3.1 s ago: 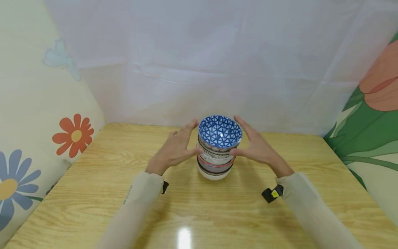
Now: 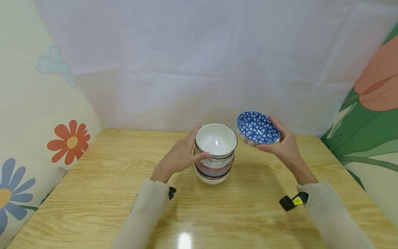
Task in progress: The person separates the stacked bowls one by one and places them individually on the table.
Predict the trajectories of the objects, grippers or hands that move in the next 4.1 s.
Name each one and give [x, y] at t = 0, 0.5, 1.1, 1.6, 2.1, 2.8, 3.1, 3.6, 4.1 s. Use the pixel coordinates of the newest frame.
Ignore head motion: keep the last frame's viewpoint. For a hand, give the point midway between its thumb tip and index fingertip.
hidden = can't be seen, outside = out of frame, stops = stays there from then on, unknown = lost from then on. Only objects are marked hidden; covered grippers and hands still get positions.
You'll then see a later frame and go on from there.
blue triangle-patterned bowl: [258, 129] [260, 140] [259, 150] [257, 157] [255, 164] [253, 166] [253, 167] stops
right hand: [257, 130] [258, 141] [257, 151] [255, 158] [252, 164] unknown

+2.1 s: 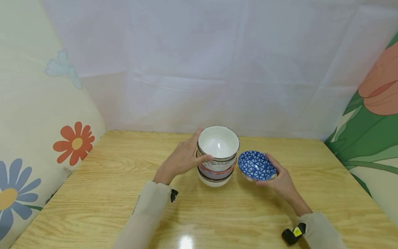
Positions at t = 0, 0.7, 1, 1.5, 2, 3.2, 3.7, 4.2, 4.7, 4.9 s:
blue triangle-patterned bowl: [257, 167] [256, 169] [255, 170] [254, 172] stops

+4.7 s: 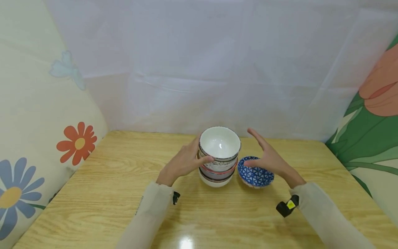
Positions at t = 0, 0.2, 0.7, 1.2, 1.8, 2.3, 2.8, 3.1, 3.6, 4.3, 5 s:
white bowl with dark rim: [220, 144] [220, 144] [220, 144] [220, 144] [220, 144] [220, 144] [220, 144] [222, 142] [225, 139] [236, 135] [251, 137]

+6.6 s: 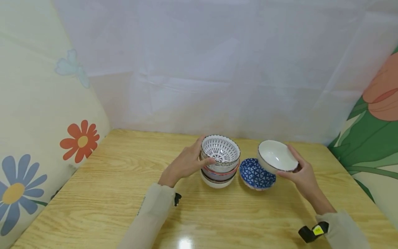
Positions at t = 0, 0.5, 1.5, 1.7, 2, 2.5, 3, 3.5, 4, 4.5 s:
white bowl with dark rim: [277, 158] [287, 161] [297, 172] [298, 173] [298, 174] stops
right hand: [277, 156] [285, 160] [296, 171] [296, 172] [296, 173] [295, 175] [296, 176] [295, 177] [296, 177] [301, 173]

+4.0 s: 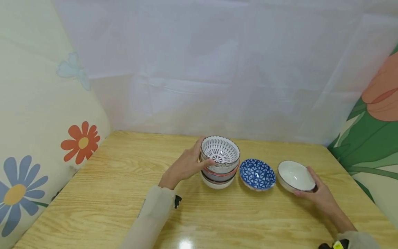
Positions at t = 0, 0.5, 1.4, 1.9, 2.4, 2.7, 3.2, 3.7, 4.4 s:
right hand: [296, 178] [300, 174] [288, 161] [276, 159] [260, 157] [250, 154] [235, 151] [226, 149] [217, 150]

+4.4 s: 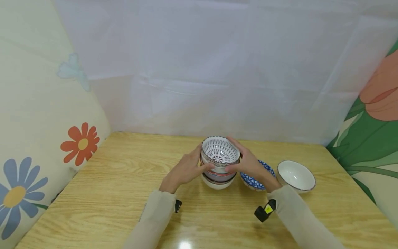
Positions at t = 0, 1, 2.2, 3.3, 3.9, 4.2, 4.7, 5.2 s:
black-and-white patterned bowl: [221, 152] [221, 153] [231, 142] [243, 138] [266, 143] [276, 146] [290, 151] [301, 154]
right hand: [218, 151] [217, 150] [230, 142] [242, 137] [264, 141] [274, 145] [289, 150] [299, 153]

